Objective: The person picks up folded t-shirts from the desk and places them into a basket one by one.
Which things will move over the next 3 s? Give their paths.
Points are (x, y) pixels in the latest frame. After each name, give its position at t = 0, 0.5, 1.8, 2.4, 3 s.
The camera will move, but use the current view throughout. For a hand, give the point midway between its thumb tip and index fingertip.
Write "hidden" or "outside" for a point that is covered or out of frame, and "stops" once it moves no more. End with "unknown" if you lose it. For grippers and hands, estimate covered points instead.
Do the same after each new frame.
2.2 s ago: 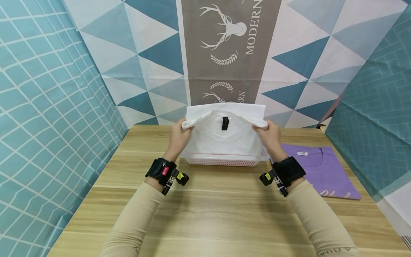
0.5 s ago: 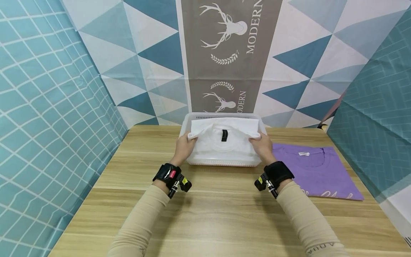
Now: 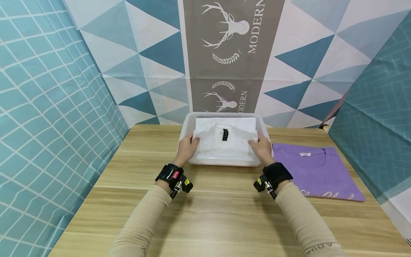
left hand: (194, 139) (195, 139) (195, 139) (208, 143) (249, 162)
right hand: (250, 138) (248, 142) (250, 139) (251, 139) (276, 146)

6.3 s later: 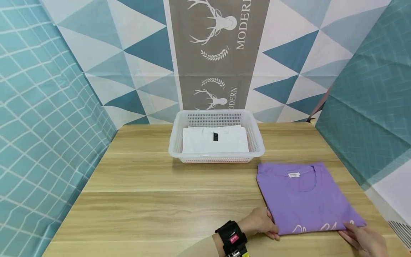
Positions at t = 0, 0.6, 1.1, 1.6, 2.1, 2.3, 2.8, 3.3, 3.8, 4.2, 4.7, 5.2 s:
folded purple t-shirt: (306, 199) (306, 199) (295, 201) (278, 201) (280, 201) (278, 201) (259, 202) (229, 207) (227, 208) stops
left hand: (276, 232) (268, 210) (257, 214) (239, 212) (239, 197) (236, 195) (216, 196) (186, 201) (185, 200) (186, 195) (188, 191) (190, 187)

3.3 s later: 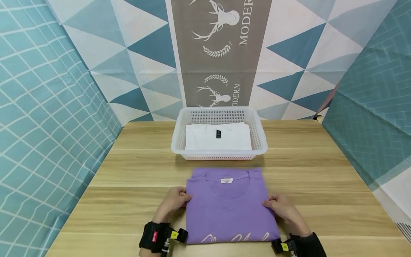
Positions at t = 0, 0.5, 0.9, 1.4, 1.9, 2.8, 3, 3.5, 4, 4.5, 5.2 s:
folded purple t-shirt: (229, 205) (227, 206) (227, 206) (227, 206) (227, 206) (227, 206) (227, 205) (227, 203) (227, 199) (227, 191) (226, 180)
left hand: (188, 198) (186, 196) (188, 192) (189, 188) (192, 184) (192, 184) (191, 184) (189, 184) (187, 184) (185, 181) (183, 169)
right hand: (264, 207) (261, 208) (260, 193) (251, 185) (248, 185) (250, 184) (251, 184) (253, 183) (257, 183) (259, 179) (261, 167)

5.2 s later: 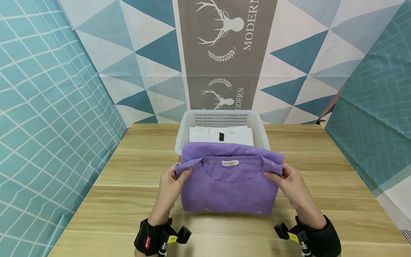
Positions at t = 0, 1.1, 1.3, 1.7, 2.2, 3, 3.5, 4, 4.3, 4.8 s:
folded purple t-shirt: (229, 181) (228, 159) (229, 154) (229, 145) (227, 137) (224, 121) (223, 125) (224, 129) stops
left hand: (187, 170) (184, 147) (183, 142) (184, 134) (182, 124) (183, 108) (187, 113) (190, 120) (190, 122) (191, 125)
right hand: (264, 169) (264, 146) (264, 142) (263, 134) (262, 123) (257, 107) (252, 113) (251, 119) (250, 122) (248, 124)

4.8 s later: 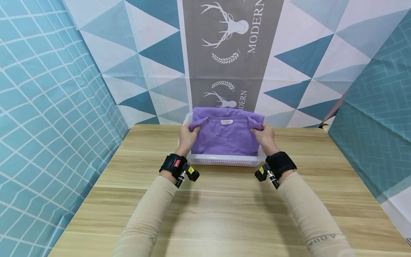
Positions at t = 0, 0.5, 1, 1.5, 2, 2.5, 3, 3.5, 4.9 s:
left hand: (194, 127) (191, 133) (193, 146) (191, 148) (190, 143) (188, 148) (189, 145) (195, 139) (209, 150)
right hand: (251, 127) (250, 136) (249, 149) (249, 153) (252, 149) (254, 152) (249, 150) (254, 145) unknown

